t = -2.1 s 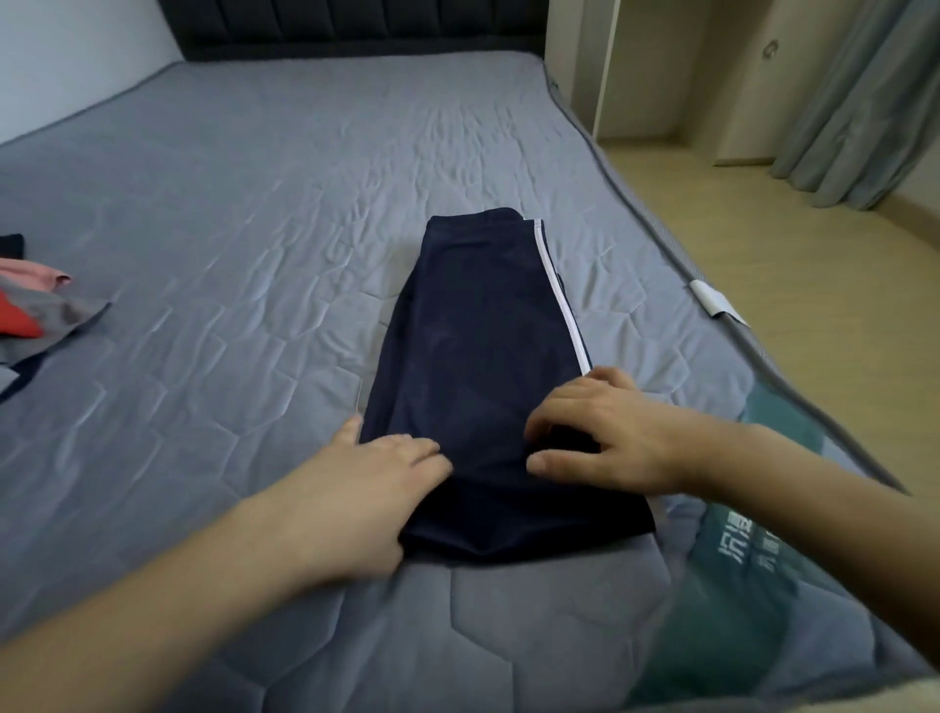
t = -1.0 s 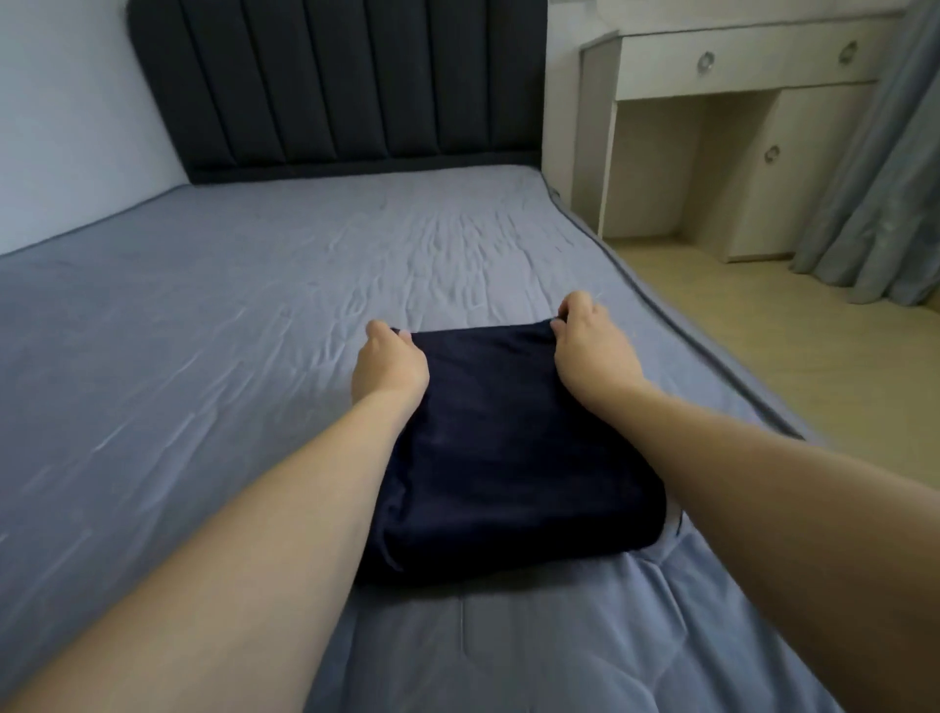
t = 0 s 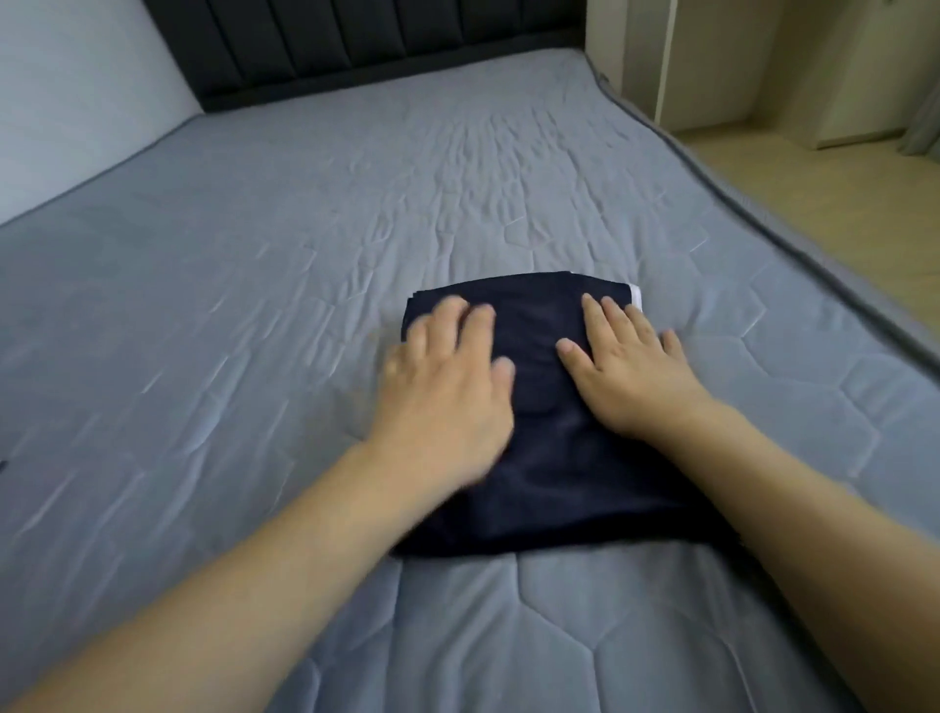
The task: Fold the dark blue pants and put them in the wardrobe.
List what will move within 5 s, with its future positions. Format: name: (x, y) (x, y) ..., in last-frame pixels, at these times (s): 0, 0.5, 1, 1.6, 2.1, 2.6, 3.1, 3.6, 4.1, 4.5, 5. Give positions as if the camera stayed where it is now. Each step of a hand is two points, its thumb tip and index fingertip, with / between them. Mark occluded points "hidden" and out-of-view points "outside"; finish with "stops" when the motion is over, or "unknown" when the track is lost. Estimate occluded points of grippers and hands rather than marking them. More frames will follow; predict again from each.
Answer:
dark blue pants with white stripe: (540, 419) (537, 430) (490, 618) hidden hidden hidden hidden hidden hidden hidden hidden
left hand: (497, 362)/(478, 316) (450, 400)/(433, 407) (391, 489)/(399, 500) unknown
right hand: (562, 340)/(588, 295) (594, 365)/(629, 379) (574, 448)/(580, 482) unknown

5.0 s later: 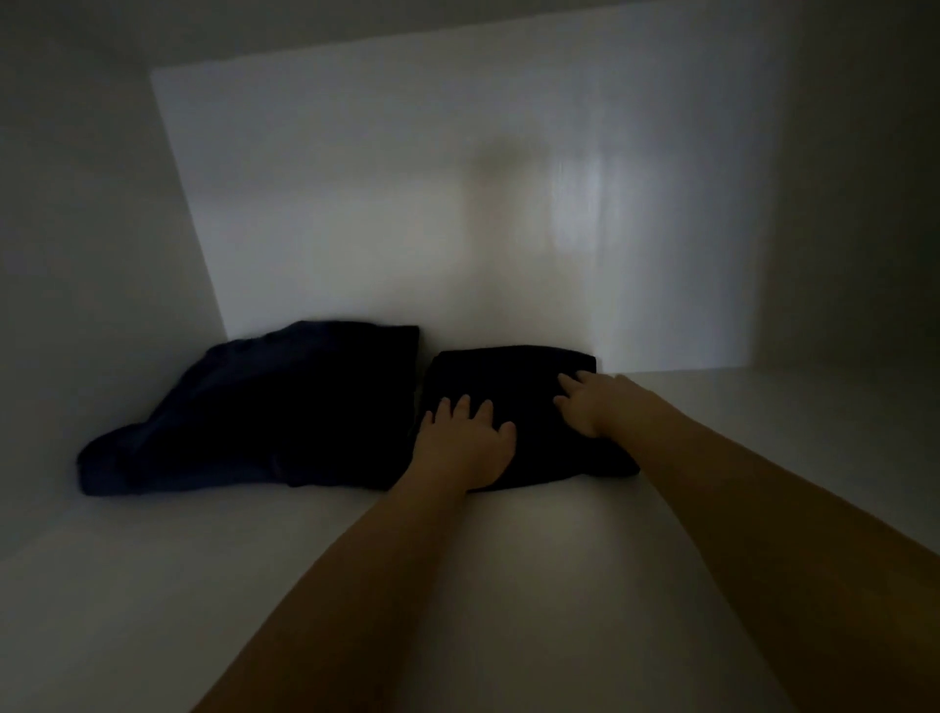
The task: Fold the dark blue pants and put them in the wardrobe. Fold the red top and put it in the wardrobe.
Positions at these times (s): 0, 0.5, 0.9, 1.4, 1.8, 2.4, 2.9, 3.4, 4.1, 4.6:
dark blue pants with white stripe: (521, 415) (516, 403) (524, 421) (438, 483) hidden hidden hidden hidden hidden hidden
left hand: (506, 421)/(484, 396) (498, 422)/(481, 400) (522, 406)/(498, 402) outside unknown
right hand: (556, 394)/(565, 369) (556, 389)/(564, 386) (624, 419)/(633, 384) unknown

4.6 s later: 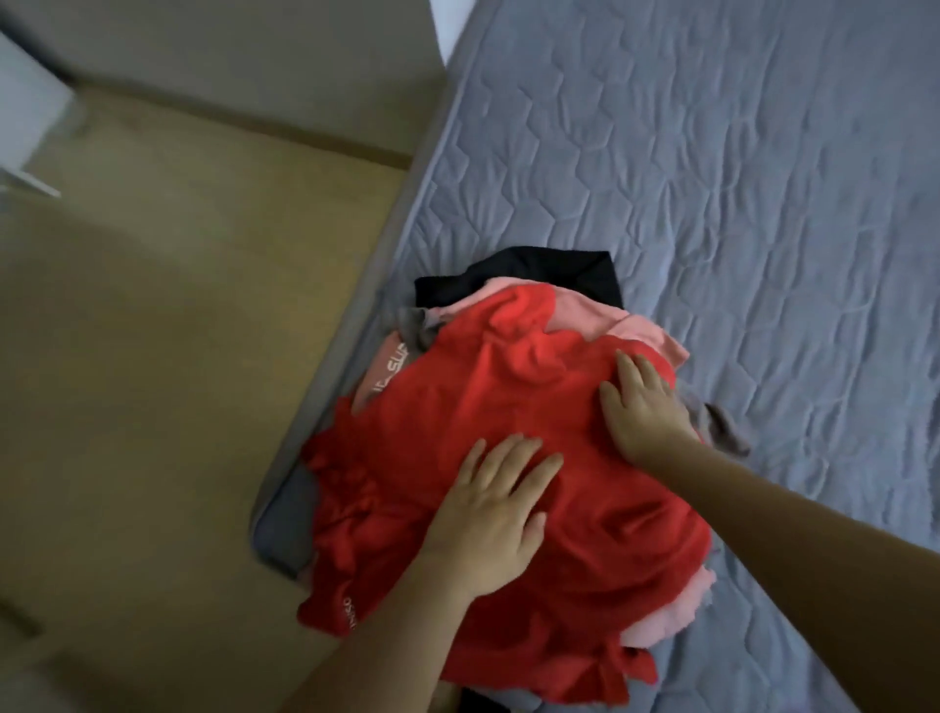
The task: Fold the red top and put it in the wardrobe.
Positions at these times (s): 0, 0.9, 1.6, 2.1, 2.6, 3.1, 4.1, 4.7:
red polo shirt: (514, 478) (493, 500) (512, 477) hidden hidden hidden outside outside
left hand: (540, 515)/(556, 455) (332, 611)/(329, 597) (126, 510)/(122, 531) unknown
right hand: (605, 382)/(618, 349) (334, 451)/(319, 436) outside/(409, 524) unknown

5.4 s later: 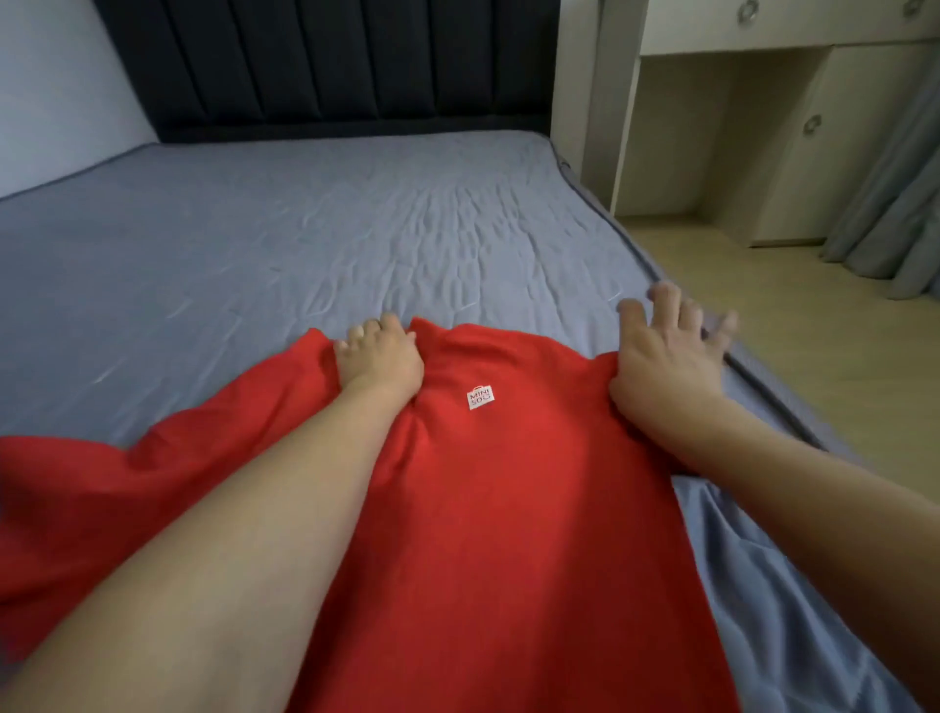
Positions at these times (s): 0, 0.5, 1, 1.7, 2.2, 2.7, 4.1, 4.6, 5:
red polo shirt: (463, 529) (390, 566) (390, 528) (352, 623) (323, 652) (327, 670) outside outside outside
left hand: (402, 330)/(383, 323) (302, 382)/(291, 358) (335, 318)/(335, 312) (44, 502)/(14, 523) outside (6, 613)/outside (525, 559)/(469, 472) (389, 689)/(346, 579) (388, 700)/(345, 595)
right hand: (634, 356)/(630, 309) (473, 402)/(497, 357) (425, 376)/(443, 338) (359, 407)/(393, 365) (231, 475)/(271, 418) (223, 498)/(259, 419) (696, 486)/(694, 509) outside outside

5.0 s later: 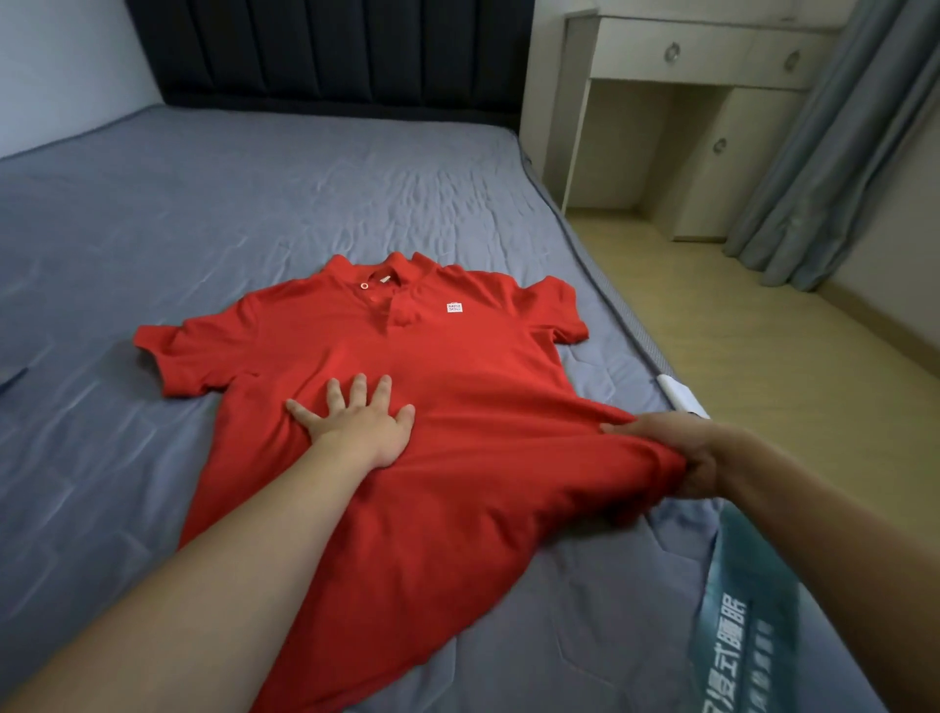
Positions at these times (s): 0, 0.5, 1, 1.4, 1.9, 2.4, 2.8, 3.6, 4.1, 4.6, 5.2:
red polo shirt: (404, 448) (390, 432) (394, 463) (399, 452) (396, 442) (399, 398) (404, 392) (399, 379) (373, 405) (335, 387) (335, 373)
left hand: (409, 403)/(384, 374) (453, 647)/(443, 554) (354, 548)/(349, 560) (240, 406)/(221, 424) (357, 410)/(333, 376) (364, 317)/(326, 299) (339, 270)/(326, 274) (328, 303)/(341, 298) (309, 316)/(287, 297) (179, 350)/(151, 358) (263, 304)/(260, 306)
right hand: (590, 438)/(584, 451) (592, 474)/(576, 485) (494, 444)/(503, 422) (298, 472)/(308, 421) (390, 381)/(416, 347) (412, 314)/(429, 292) (423, 277)/(435, 255) (453, 282)/(444, 273) (392, 308)/(397, 287) (270, 309)/(256, 294) (265, 250)/(271, 267)

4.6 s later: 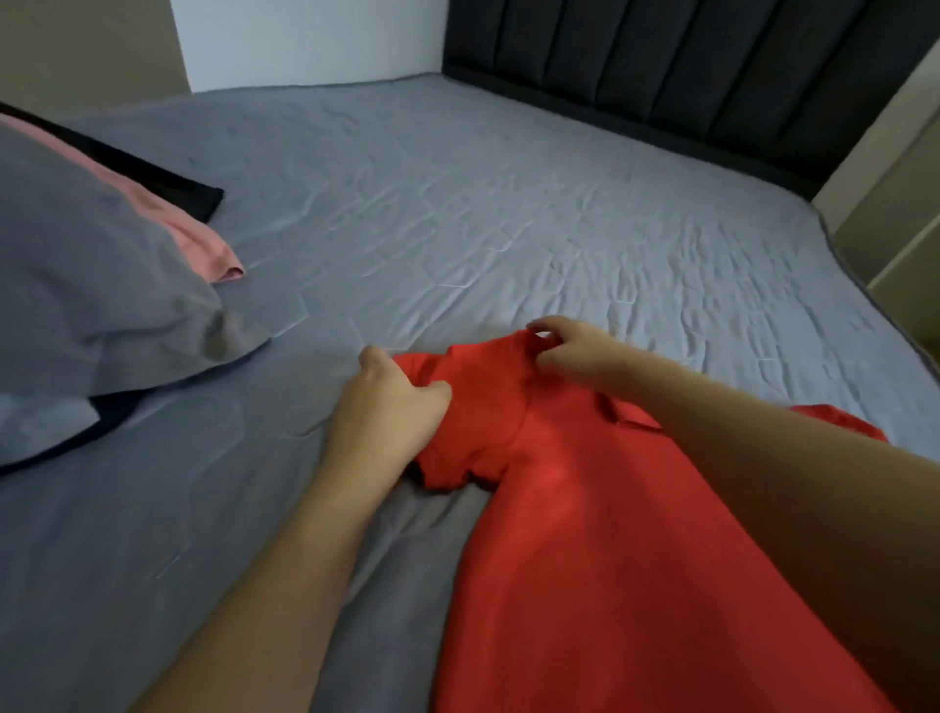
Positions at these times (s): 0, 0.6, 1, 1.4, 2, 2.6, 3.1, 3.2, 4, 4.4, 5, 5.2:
red polo shirt: (632, 551) (680, 567) (689, 576) (675, 579) (722, 645) (820, 668) outside outside (773, 693) outside outside outside
left hand: (437, 389)/(395, 378) (610, 403)/(582, 388) (553, 448)/(525, 384) (582, 510)/(564, 414) (615, 510)/(644, 461) (926, 494)/(903, 454) outside (936, 440)/outside (826, 535)/(803, 477) outside outside outside
right hand: (547, 366)/(529, 334) (586, 292)/(581, 317) (619, 384)/(606, 393) (599, 372)/(604, 363) (749, 441)/(768, 416) outside outside outside (931, 607)/(919, 547) outside outside outside

